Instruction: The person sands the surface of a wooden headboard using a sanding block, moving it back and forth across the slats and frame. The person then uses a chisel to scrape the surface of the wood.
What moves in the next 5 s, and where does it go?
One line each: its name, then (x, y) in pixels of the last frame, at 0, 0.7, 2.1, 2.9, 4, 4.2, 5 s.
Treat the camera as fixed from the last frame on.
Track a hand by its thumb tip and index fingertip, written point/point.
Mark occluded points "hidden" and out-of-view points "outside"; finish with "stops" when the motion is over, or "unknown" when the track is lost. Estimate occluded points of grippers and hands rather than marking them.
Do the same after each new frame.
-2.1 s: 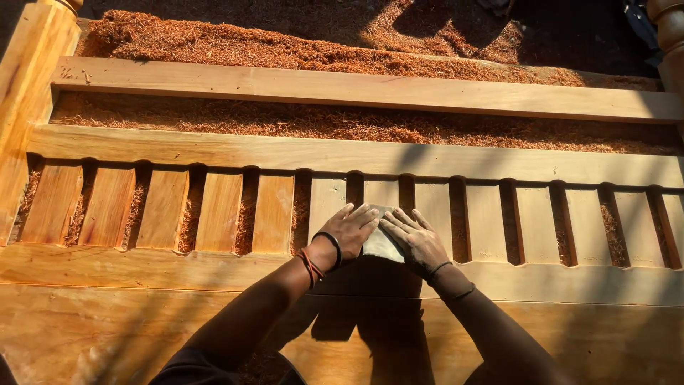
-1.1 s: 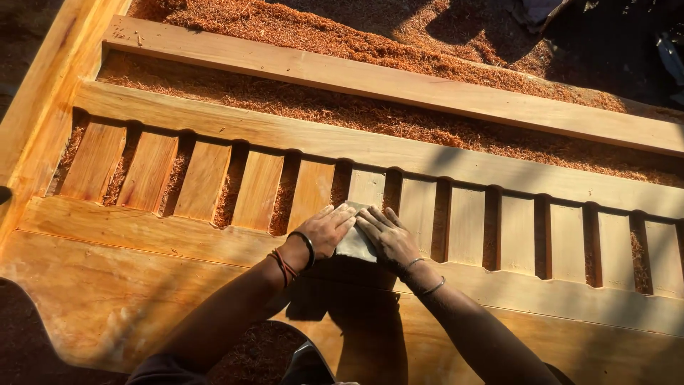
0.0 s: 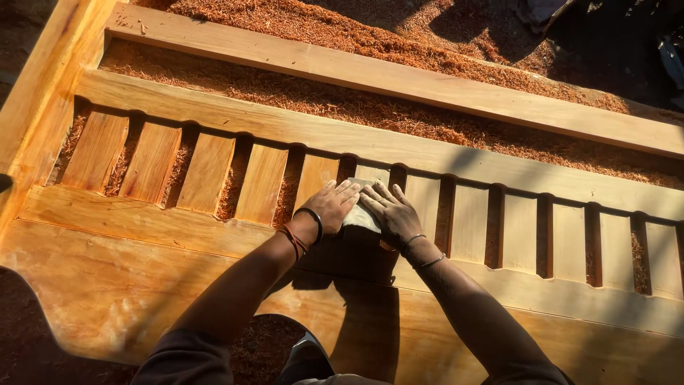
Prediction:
gray-green sanding block: (360, 207) (352, 203) (357, 216) (357, 214) (349, 215) (355, 253) (364, 195)
left hand: (345, 211)/(358, 191) (331, 206)/(350, 190) (341, 209)/(357, 199) (339, 210)/(357, 194) (331, 213)/(347, 198) (338, 247)/(353, 231) (345, 195)/(358, 181)
right hand: (371, 210)/(358, 190) (359, 208)/(355, 193) (370, 218)/(362, 198) (371, 211)/(361, 192) (361, 221)/(353, 197) (371, 253)/(359, 228) (373, 197)/(364, 174)

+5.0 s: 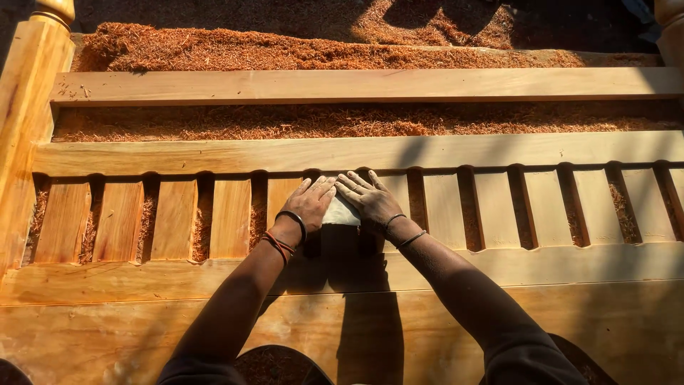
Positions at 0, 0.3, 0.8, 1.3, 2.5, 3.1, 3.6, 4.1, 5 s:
gray-green sanding block: (341, 204) (348, 239) (350, 248) (344, 257) (334, 218) (334, 205) (335, 210) (339, 224) (344, 266)
left hand: (323, 208)/(332, 192) (329, 244)/(336, 226) (332, 254)/(339, 236) (326, 260)/(332, 242) (318, 221)/(327, 202) (319, 211)/(326, 193) (317, 214)/(325, 198) (319, 224)/(328, 209) (319, 272)/(332, 251)
right hand: (350, 204)/(337, 185) (356, 237)/(341, 217) (355, 249)/(344, 227) (352, 251)/(338, 231) (347, 213)/(329, 195) (340, 203)/(329, 186) (345, 207)/(328, 190) (347, 218)/(331, 203) (350, 257)/(337, 240)

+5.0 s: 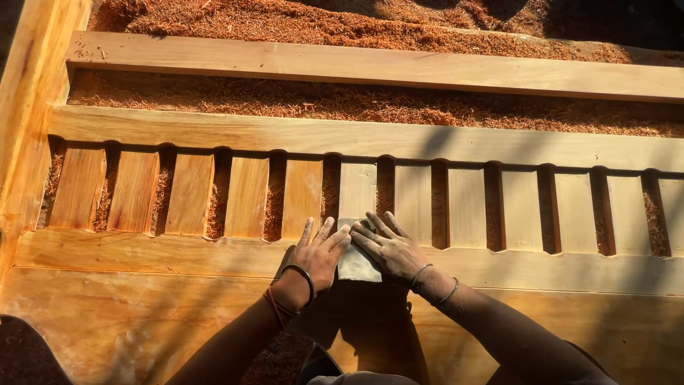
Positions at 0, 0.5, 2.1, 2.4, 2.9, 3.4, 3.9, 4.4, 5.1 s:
gray-green sanding block: (359, 253) (363, 245) outside outside outside outside (423, 294) (305, 245) (430, 253)
left hand: (333, 257)/(348, 237) (339, 241)/(354, 220) (362, 279)/(360, 236) (369, 292)/(356, 246) (374, 283)/(353, 237) (367, 298)/(354, 239) (239, 284)/(218, 246) (227, 285)/(197, 260) (243, 264)/(194, 260)
right hand: (366, 245)/(353, 227) (369, 240)/(357, 219) outside outside outside outside (435, 332)/(437, 304) (317, 301)/(297, 243) (456, 325)/(409, 263)

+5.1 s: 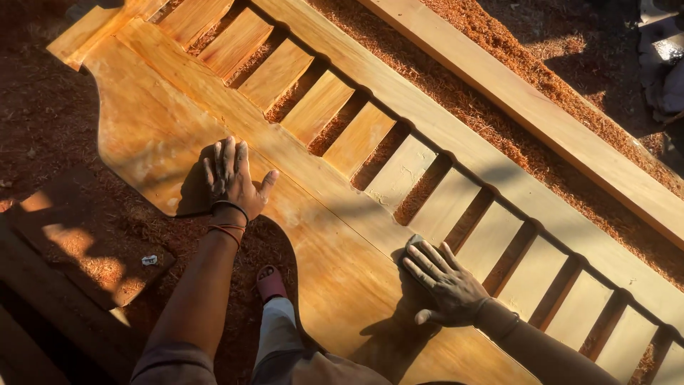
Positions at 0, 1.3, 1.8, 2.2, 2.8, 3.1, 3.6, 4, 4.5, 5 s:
gray-green sanding block: (424, 258) (385, 236) (333, 189) (439, 277) (410, 231) (495, 297) (390, 211) (497, 291) (397, 220) (467, 268)
left hand: (273, 171)/(238, 141) (267, 169)/(240, 143) (272, 170)/(240, 142) (274, 168)/(243, 138) (276, 165)/(248, 135) (281, 172)/(247, 139) stops
right hand: (409, 324)/(403, 255) (373, 302)/(367, 236) (316, 245)/(317, 191) (416, 334)/(415, 269) (388, 295)/(383, 231) (466, 361)/(460, 290) (370, 278)/(358, 212) (472, 356)/(462, 285) (376, 285)/(366, 222) (443, 336)/(433, 267)

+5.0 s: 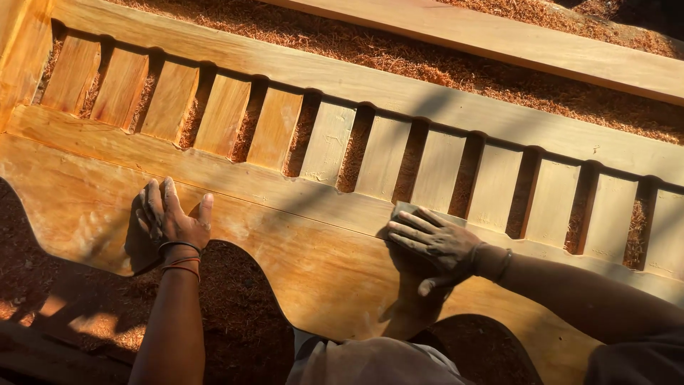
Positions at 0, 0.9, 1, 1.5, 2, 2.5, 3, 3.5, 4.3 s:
gray-green sanding block: (425, 221) (374, 206) (319, 190) (413, 226) (288, 169) (271, 164) (424, 224) (274, 179) (342, 206)
left hand: (213, 197)/(167, 178) (221, 192)/(175, 169) (222, 192)/(176, 168) (220, 191)/(175, 168) (218, 188)/(178, 167) (217, 188)/(175, 165) (216, 189)/(173, 164) (205, 191)/(164, 169) (204, 190)/(170, 176)
right hand: (419, 298)/(390, 232) (366, 282)/(341, 215) (311, 262)/(287, 198) (396, 294)/(376, 230) (278, 235)/(262, 178) (259, 230)/(244, 170) (410, 297)/(387, 231) (269, 246)/(248, 189) (343, 278)/(309, 219)

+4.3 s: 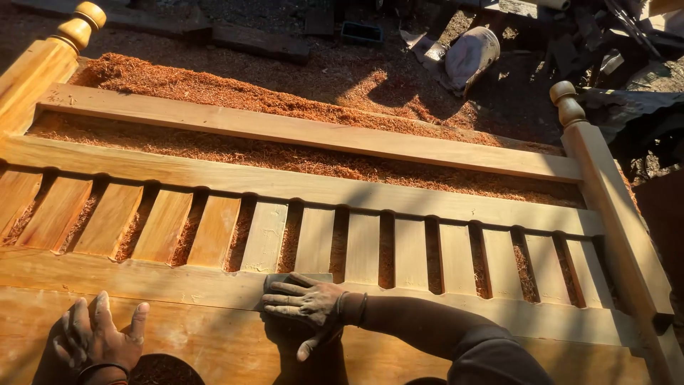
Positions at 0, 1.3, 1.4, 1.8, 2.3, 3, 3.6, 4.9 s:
gray-green sanding block: (296, 287) (266, 294) (267, 295) (268, 295) (371, 317) (332, 287) (451, 296) (298, 288)
left hand: (144, 307)/(102, 300) (142, 318)/(106, 316) (143, 319)/(106, 316) (156, 322)/(120, 316) (229, 331)/(197, 326) (244, 308)/(210, 304) (247, 306)/(212, 302) (252, 311)/(223, 305)
right hand: (309, 360)/(266, 307) (254, 313)/(236, 302) (259, 313)/(235, 303) (257, 316)/(235, 306) (375, 330)/(349, 329) (343, 298)/(313, 302) (453, 309)/(428, 311) (302, 303)/(279, 302)

